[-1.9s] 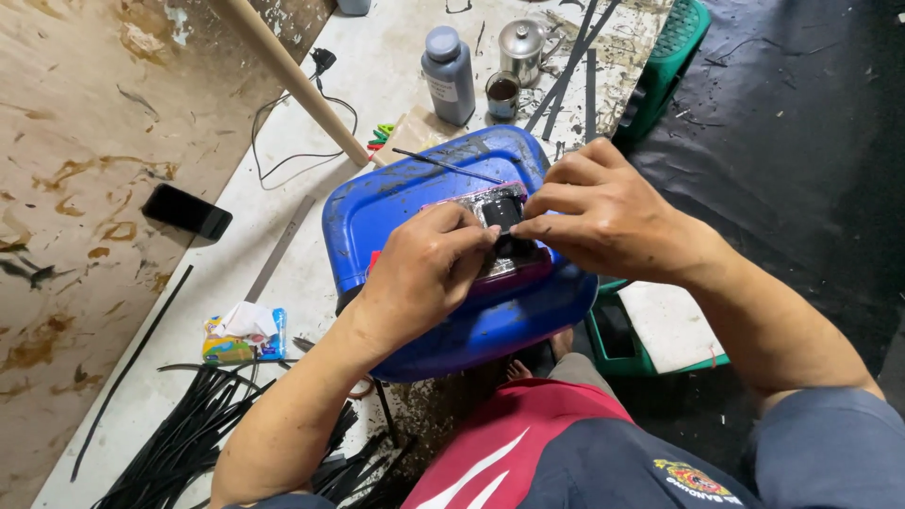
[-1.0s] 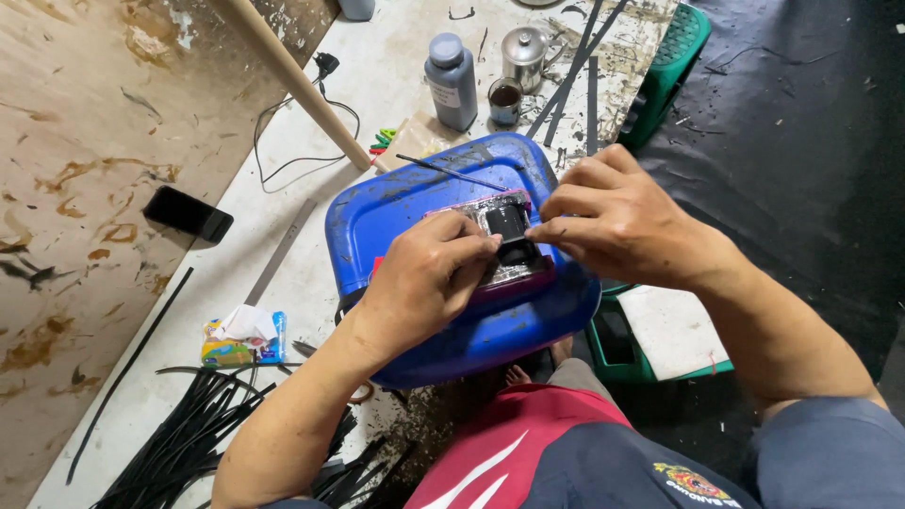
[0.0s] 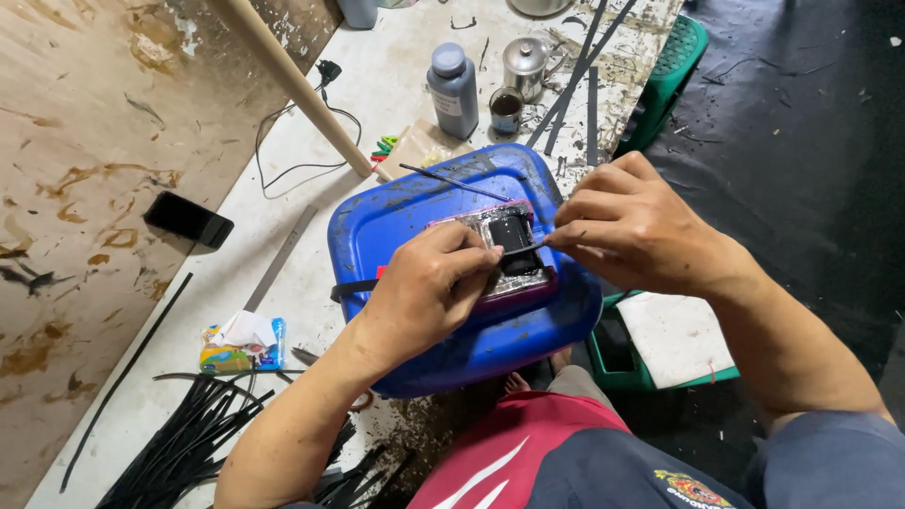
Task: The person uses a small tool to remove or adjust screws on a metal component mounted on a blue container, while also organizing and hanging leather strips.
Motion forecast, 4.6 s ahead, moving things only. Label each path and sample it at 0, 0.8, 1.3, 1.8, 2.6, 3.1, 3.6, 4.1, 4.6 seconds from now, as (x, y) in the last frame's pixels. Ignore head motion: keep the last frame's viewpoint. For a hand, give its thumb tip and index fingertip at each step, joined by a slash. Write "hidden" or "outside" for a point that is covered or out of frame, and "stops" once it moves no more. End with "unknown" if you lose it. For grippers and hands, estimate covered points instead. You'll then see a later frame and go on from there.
right hand: (557, 242)/(558, 248) (554, 242)/(555, 246) (547, 248)/(553, 249) (525, 253)/(527, 253) (540, 245)/(542, 249) (518, 249)/(525, 254) (527, 248)/(528, 254) (543, 247)/(543, 251) (551, 243)/(551, 248)

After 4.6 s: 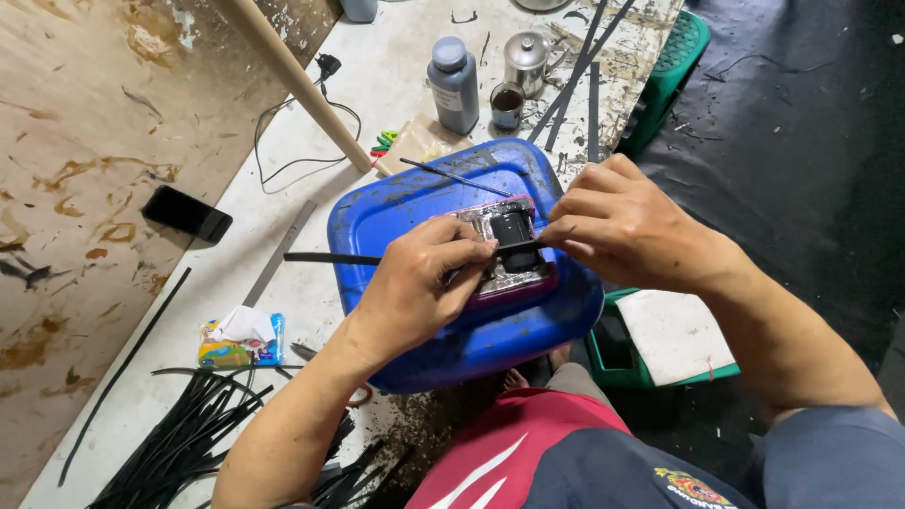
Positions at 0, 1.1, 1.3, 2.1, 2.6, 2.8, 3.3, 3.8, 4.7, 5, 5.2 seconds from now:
black leather strip: (516, 247) (514, 245) (518, 247) (514, 246) (518, 244) (515, 245) (522, 245) (548, 239) (572, 235) (581, 230) (593, 227)
left hand: (482, 260)/(496, 261) (485, 258)/(503, 261) (487, 257)/(503, 262) (490, 256)/(504, 260) (488, 257)/(502, 261) (490, 256)/(500, 260) (485, 258)/(501, 261) (477, 266)/(524, 243) (490, 251)/(552, 237) (485, 256)/(555, 230) (523, 262)/(554, 206)
right hand: (551, 238)/(550, 242) (536, 243)/(539, 244) (540, 242)/(538, 240) (539, 241)/(543, 244) (544, 241)/(543, 244) (537, 241)/(536, 243) (557, 241)/(559, 244) (585, 235)/(581, 239) (618, 227)/(603, 228) (620, 230)/(613, 223) (634, 229)/(634, 223)

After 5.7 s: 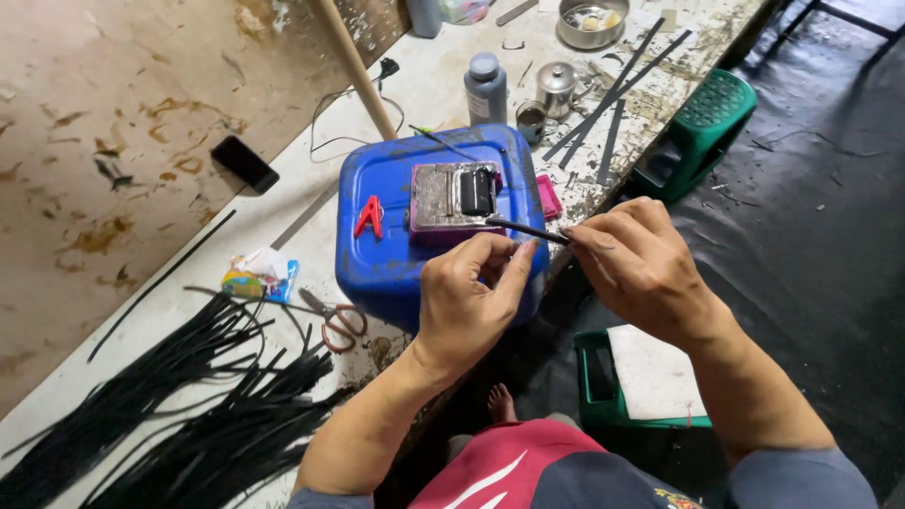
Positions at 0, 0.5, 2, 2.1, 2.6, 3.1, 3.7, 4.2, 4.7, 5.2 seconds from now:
black leather strip: (544, 235) (508, 386) outside outside outside outside outside outside hidden hidden
left hand: (530, 242)/(523, 260) (495, 379)/(498, 399) outside outside outside outside outside outside unknown
right hand: (573, 240)/(561, 234) (523, 397)/(521, 392) outside outside outside outside outside outside outside unknown

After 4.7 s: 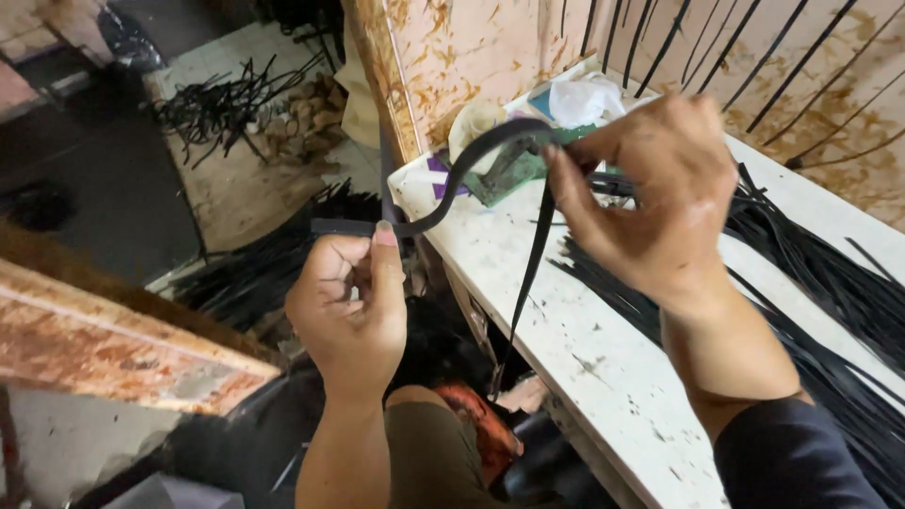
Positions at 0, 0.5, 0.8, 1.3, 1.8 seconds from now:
black leather strip: (529, 129) outside hidden hidden hidden
left hand: (382, 235)/(383, 276) outside unknown
right hand: (565, 142)/(580, 173) outside outside outside outside

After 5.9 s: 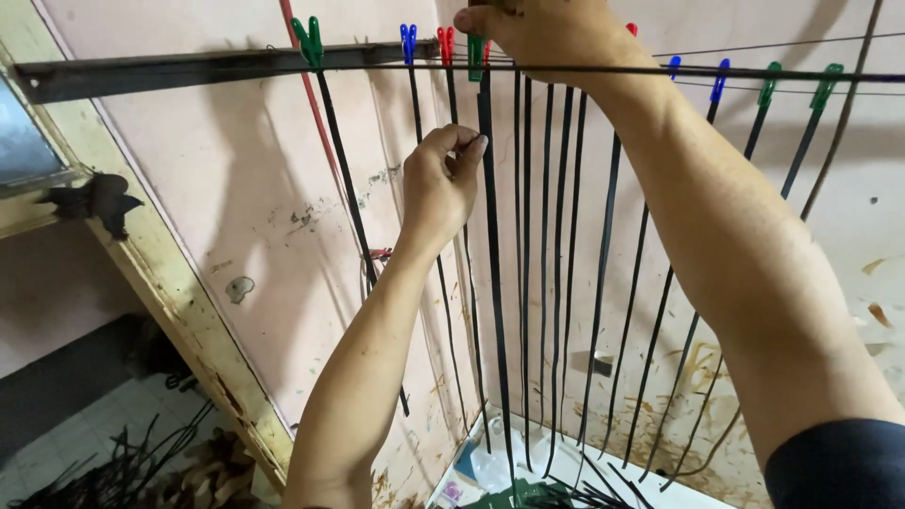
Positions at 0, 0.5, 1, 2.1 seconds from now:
left hand: (479, 142)/(482, 154) (485, 143)/(488, 152) (483, 137)/(484, 153) (471, 145)/(475, 132)

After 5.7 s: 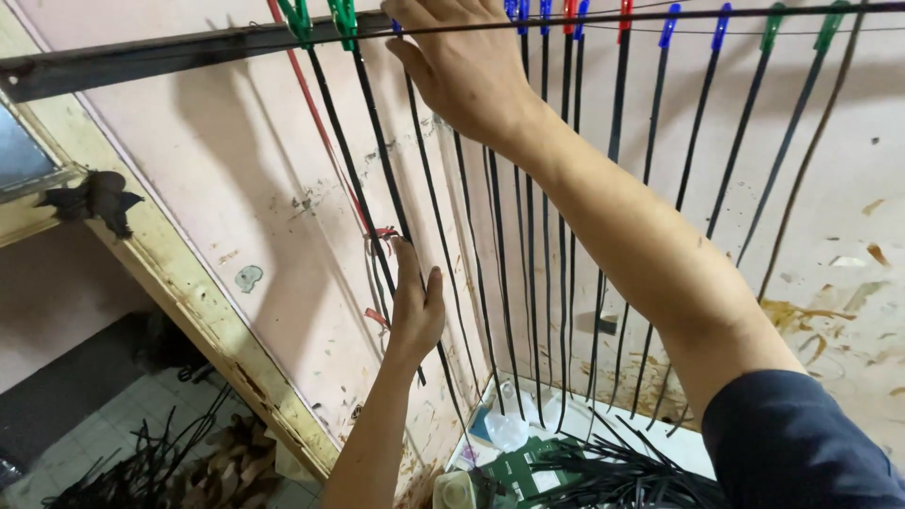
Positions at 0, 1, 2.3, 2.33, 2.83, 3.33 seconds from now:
black leather strip: (404, 229) (438, 329) stops
left hand: (437, 270)/(401, 239) (603, 441)/(604, 448) outside outside outside outside
right hand: (398, 40)/(389, 2) (656, 301)/(657, 294) (689, 486)/(689, 481) (690, 491)/(688, 484) outside outside

